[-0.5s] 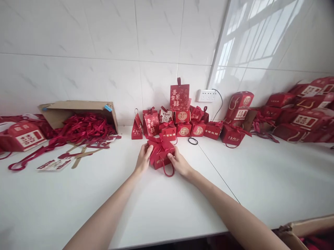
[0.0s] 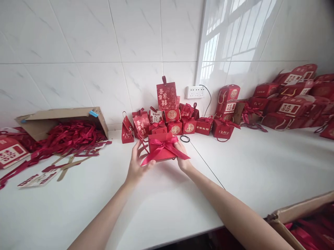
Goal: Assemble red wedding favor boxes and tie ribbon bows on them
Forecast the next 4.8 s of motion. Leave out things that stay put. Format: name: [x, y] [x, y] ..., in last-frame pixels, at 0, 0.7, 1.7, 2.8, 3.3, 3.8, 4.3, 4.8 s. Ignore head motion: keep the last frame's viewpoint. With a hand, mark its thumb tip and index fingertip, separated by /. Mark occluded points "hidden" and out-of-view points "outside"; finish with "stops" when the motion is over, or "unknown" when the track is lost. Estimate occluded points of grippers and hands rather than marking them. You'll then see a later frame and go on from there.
red favor box with ribbon bow and cord handles: [162, 147] [161, 149] [160, 152] [159, 153] [157, 153] stops
left hand: [156, 159]/[144, 141] [126, 149]/[129, 148] [151, 157]/[147, 147] [149, 151]/[146, 152] [149, 151]/[144, 158] [146, 149]/[143, 157] stops
right hand: [174, 140]/[166, 137] [170, 144]/[168, 138] [167, 146]/[165, 140] [171, 143]/[170, 147] [165, 147]/[169, 150] [166, 142]/[167, 150] stops

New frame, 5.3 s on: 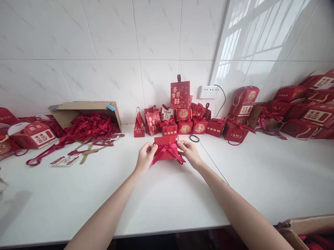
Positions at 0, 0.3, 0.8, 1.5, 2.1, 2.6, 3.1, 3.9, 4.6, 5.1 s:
left hand: [158, 146]/[153, 152] [157, 146]/[153, 153] [156, 148]/[153, 153] [154, 146]/[152, 152] [153, 144]/[151, 150] [163, 152]/[157, 148] [163, 149]/[153, 138] [162, 148]/[152, 143] [164, 150]/[153, 143] [164, 151]/[154, 145]
right hand: [177, 141]/[176, 147] [176, 142]/[178, 149] [176, 143]/[179, 148] [178, 142]/[179, 148] [179, 157]/[175, 139] [174, 161]/[174, 135] [169, 163]/[169, 136] [149, 175]/[152, 182] [146, 171]/[150, 183] [150, 179]/[155, 189]

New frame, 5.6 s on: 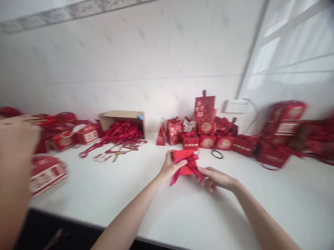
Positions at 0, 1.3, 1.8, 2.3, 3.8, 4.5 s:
red favor box with ribbon bow and cord handles: [185, 162] [187, 161] [186, 159] [187, 160] [190, 160] [191, 160]
left hand: [188, 159]/[178, 152] [189, 158]/[179, 151] [188, 158]/[178, 151] [189, 158]/[179, 151] [178, 153]/[176, 157] [180, 153]/[178, 157]
right hand: [196, 165]/[200, 181] [185, 181]/[180, 192] [173, 179]/[175, 187] [191, 189]/[188, 202] [198, 155]/[203, 161] [200, 155]/[205, 161]

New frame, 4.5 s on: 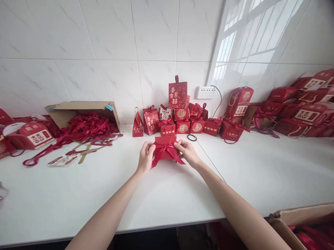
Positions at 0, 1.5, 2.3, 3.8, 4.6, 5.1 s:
left hand: [155, 143]/[153, 148] [155, 144]/[153, 150] [166, 153]/[165, 157] [159, 148]/[158, 149] [169, 158]/[171, 158] [170, 158]/[171, 159]
right hand: [173, 142]/[179, 147] [170, 158]/[174, 134] [166, 158]/[175, 132] [167, 159]/[174, 134] [166, 160]/[180, 132] [166, 161]/[180, 133]

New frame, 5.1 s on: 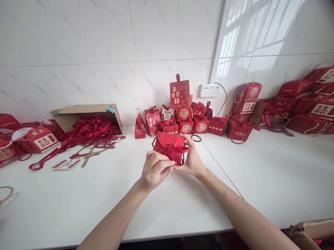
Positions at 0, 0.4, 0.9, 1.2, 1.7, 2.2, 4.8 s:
left hand: [173, 162]/[174, 164] [173, 163]/[174, 164] [166, 157]/[165, 157] [138, 142]/[138, 146] [147, 144]/[147, 148] [151, 144]/[152, 141] unknown
right hand: [169, 166]/[183, 135] [168, 166]/[182, 135] [169, 163]/[182, 134] [183, 140]/[171, 153] [183, 140]/[167, 151] [171, 159]/[182, 131] unknown

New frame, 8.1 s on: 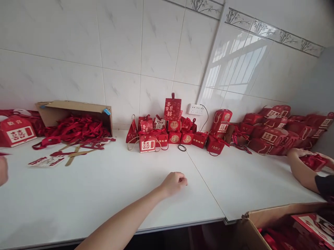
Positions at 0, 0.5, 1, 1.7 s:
left hand: [186, 180]/[187, 188] [185, 180]/[187, 187] [188, 176]/[185, 180] [186, 172]/[184, 176]

